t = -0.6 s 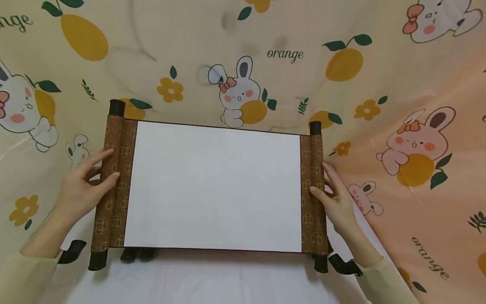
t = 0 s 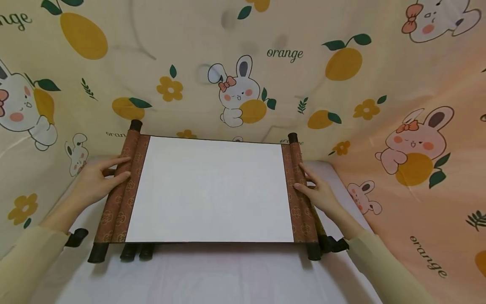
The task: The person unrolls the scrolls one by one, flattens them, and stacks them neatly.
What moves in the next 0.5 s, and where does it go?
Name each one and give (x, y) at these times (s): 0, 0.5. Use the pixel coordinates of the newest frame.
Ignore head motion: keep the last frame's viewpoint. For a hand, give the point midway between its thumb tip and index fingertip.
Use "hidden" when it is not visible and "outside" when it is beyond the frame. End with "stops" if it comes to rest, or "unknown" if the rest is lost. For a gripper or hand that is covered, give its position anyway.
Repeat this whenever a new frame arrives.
left hand: (135, 165) (145, 172)

